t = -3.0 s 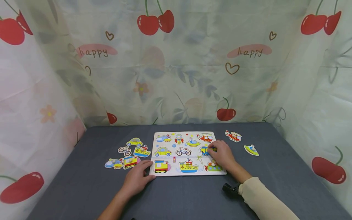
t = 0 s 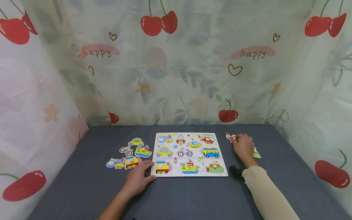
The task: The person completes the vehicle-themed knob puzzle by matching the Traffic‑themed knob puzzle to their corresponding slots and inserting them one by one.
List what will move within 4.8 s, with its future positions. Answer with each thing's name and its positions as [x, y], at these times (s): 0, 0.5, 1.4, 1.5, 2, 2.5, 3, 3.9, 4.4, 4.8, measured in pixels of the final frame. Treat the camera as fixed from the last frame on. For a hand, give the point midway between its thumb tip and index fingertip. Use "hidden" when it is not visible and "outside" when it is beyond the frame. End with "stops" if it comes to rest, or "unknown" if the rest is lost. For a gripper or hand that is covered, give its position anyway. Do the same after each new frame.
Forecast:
red helicopter puzzle piece: [233, 138] [230, 139] [219, 138] [218, 138] [212, 139] [208, 138] stops
right hand: [232, 137] [230, 138] [219, 137] [218, 137] [213, 137] [209, 137] [207, 137] [205, 137] [206, 139] [210, 142]

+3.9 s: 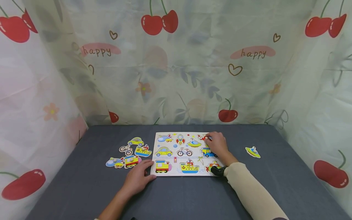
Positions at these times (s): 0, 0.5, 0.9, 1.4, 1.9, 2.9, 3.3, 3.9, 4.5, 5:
yellow UFO puzzle piece: [253, 152] [253, 152] [253, 152] [253, 152] [253, 152] [252, 151] [251, 151] [251, 152] [244, 151] [235, 149]
right hand: [205, 136] [205, 139] [210, 142] [220, 145] [233, 146] [247, 148] [249, 148] [251, 148] [244, 147] [235, 145]

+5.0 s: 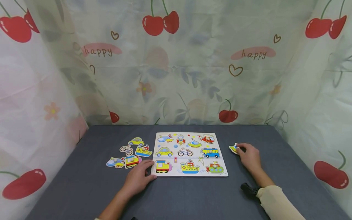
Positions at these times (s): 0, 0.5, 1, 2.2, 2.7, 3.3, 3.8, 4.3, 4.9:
yellow UFO puzzle piece: [235, 149] [226, 147] [218, 144] [199, 142] [195, 142] stops
right hand: [235, 145] [226, 143] [218, 140] [199, 140] [196, 139] [193, 140] [193, 141] [194, 141] [204, 141]

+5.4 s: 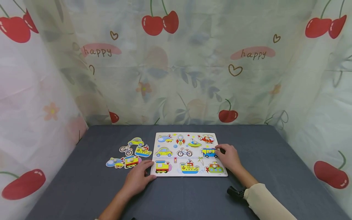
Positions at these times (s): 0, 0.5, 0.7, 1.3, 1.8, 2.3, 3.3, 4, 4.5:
left hand: [157, 168] [157, 168] [157, 168] [157, 168] [156, 166] [154, 158] [148, 147] stops

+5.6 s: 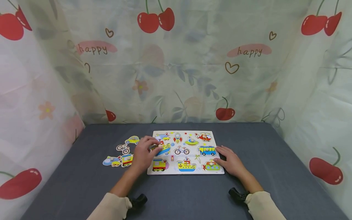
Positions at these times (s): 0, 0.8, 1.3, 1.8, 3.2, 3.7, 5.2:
yellow and blue ship puzzle piece: [163, 149] [178, 157] [184, 162] [187, 162] [188, 166] stops
left hand: [162, 145] [177, 156] [184, 160] [186, 159] [187, 161] [182, 157] [145, 146]

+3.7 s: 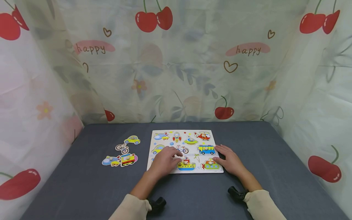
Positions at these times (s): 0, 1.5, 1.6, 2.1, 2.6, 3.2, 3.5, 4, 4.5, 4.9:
left hand: [182, 156] [144, 146] [142, 145] [133, 145] [130, 145] [126, 144] stops

